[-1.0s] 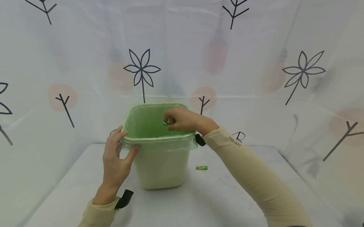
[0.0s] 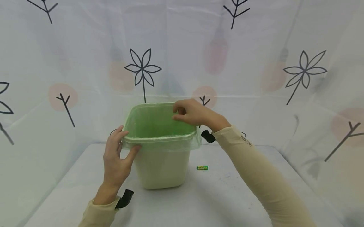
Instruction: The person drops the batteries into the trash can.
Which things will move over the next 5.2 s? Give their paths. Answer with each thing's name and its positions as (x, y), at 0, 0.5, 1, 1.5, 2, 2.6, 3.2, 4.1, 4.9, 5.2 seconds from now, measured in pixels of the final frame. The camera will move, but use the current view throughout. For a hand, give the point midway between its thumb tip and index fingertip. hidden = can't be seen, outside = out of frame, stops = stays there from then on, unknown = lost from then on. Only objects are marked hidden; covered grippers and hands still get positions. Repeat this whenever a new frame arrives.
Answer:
small green battery: (202, 168) (202, 168) (202, 168) (202, 168) (202, 168) (202, 167) (200, 170) (201, 169) (207, 133) (205, 124)
right hand: (178, 117) (203, 120) (211, 143) (211, 161) (207, 168) (206, 170) (205, 172) (207, 171) (212, 135) (210, 127)

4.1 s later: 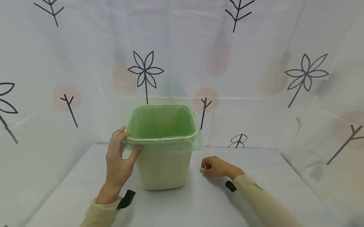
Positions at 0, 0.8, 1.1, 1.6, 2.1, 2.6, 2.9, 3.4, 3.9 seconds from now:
small green battery: (202, 170) (209, 134) (206, 125) (194, 115) (173, 118) (166, 121) (166, 121) hidden hidden
right hand: (208, 172) (213, 137) (212, 128) (199, 119) (178, 121) (171, 126) stops

